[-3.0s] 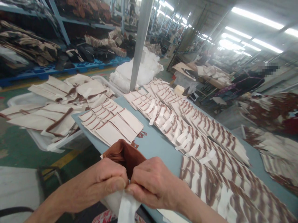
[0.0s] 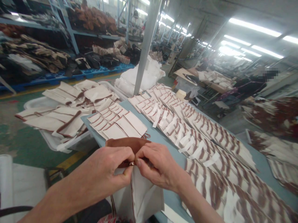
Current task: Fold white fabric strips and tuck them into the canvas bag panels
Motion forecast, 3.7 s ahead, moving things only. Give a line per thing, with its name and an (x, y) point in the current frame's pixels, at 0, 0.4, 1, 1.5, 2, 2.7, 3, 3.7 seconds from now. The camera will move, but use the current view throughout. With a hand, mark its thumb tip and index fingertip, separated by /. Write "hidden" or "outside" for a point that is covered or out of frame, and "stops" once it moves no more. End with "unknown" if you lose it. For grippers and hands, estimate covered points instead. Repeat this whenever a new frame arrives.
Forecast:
cream canvas bag panel with brown lining: (134, 183) (132, 183) (132, 181) (136, 188) (139, 186) (136, 179) (129, 175) (132, 172)
left hand: (125, 164)/(128, 172) (123, 165)/(121, 173) (122, 160)/(123, 171) unknown
right hand: (138, 160)/(139, 167) (137, 165)/(137, 166) (135, 165)/(137, 167) (138, 168)/(138, 168) (137, 167)/(139, 167) (139, 164)/(141, 166) (136, 165)/(146, 165) (134, 160)/(144, 165)

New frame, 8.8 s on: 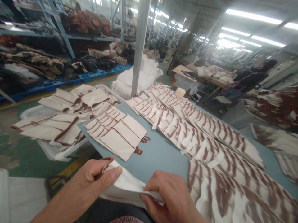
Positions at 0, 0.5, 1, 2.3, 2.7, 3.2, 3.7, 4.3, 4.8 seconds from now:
cream canvas bag panel with brown lining: (121, 189) (115, 166) (118, 170) (115, 190) (125, 200) (117, 192) (114, 198) (116, 193) (115, 190)
white fabric strip: (133, 185) (131, 180) (132, 180) (129, 177) (141, 187) (135, 184) (135, 184) (136, 177) (135, 176)
left hand: (122, 170)/(115, 189) (120, 162)/(108, 183) (124, 169)/(116, 189) (120, 169)/(114, 189) (119, 172)/(111, 190) (126, 177)/(122, 194) (128, 176)/(122, 197) (130, 169)/(122, 191) (130, 168)/(125, 190)
right hand: (146, 189)/(147, 197) (149, 197)/(139, 194) (141, 178)/(128, 199) (136, 174)/(141, 189) (166, 179)/(170, 182) (124, 185)/(134, 188) (130, 191)/(134, 186) (134, 180)/(135, 180) (121, 185)/(136, 176)

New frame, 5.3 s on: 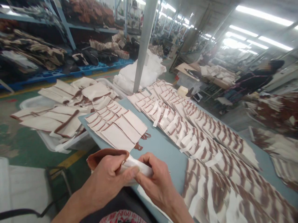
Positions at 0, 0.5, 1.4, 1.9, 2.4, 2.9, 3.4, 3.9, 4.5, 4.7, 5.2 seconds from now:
cream canvas bag panel with brown lining: (123, 173) (134, 182) (129, 180) (146, 182) (145, 180) (132, 175) (133, 187) (128, 190) (126, 192) (124, 191) (120, 187)
white fabric strip: (141, 167) (145, 162) (138, 175) (178, 165) hidden hidden hidden hidden hidden hidden hidden
left hand: (135, 165)/(124, 176) (124, 151)/(122, 172) (123, 161)/(119, 181) (116, 157)/(125, 170) (125, 180)/(126, 188) (129, 164)/(132, 173) (131, 161)/(132, 173) (133, 166)/(132, 178) (132, 169)/(124, 176) (132, 171)/(124, 175) (129, 164)/(125, 174)
right hand: (133, 171)/(138, 171) (135, 169)/(144, 169) (133, 177)/(135, 180) (175, 164)/(166, 160) unknown

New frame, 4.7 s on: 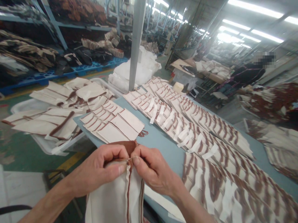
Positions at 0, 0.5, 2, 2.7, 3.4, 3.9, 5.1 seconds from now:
cream canvas bag panel with brown lining: (116, 186) (112, 182) (116, 181) (120, 184) (122, 190) (119, 193) (119, 196)
left hand: (125, 167)/(117, 171) (122, 160)/(118, 170) (124, 162)/(126, 170) (122, 163)/(128, 174) (121, 164)/(119, 176) (121, 164)/(119, 178) (124, 169)/(119, 180)
right hand: (133, 159)/(137, 167) (131, 161)/(126, 165) (138, 163)/(138, 169) (133, 167)/(135, 174) (128, 167)/(132, 166) (134, 169)/(133, 172) (135, 174)/(138, 178)

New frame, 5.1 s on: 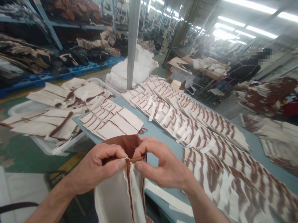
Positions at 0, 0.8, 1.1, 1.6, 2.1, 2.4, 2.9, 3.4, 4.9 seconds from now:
cream canvas bag panel with brown lining: (121, 183) (128, 187) (125, 189) (122, 194) (123, 197) (121, 201) (117, 207) (122, 201) (121, 215)
left hand: (125, 160)/(121, 171) (123, 161)/(123, 173) (124, 166)/(124, 179) (126, 172)/(123, 186) (129, 171)/(132, 180) (125, 177)/(125, 188) (126, 176)/(119, 188) (125, 172)/(114, 183) (115, 164)/(113, 181)
right hand: (135, 163)/(138, 166) (135, 163)/(133, 169) (128, 169)/(130, 174) (133, 175)/(133, 184) (144, 166)/(142, 179) (143, 177)/(138, 181) (140, 178)/(138, 181) (138, 171)/(137, 176) (118, 176)/(123, 178)

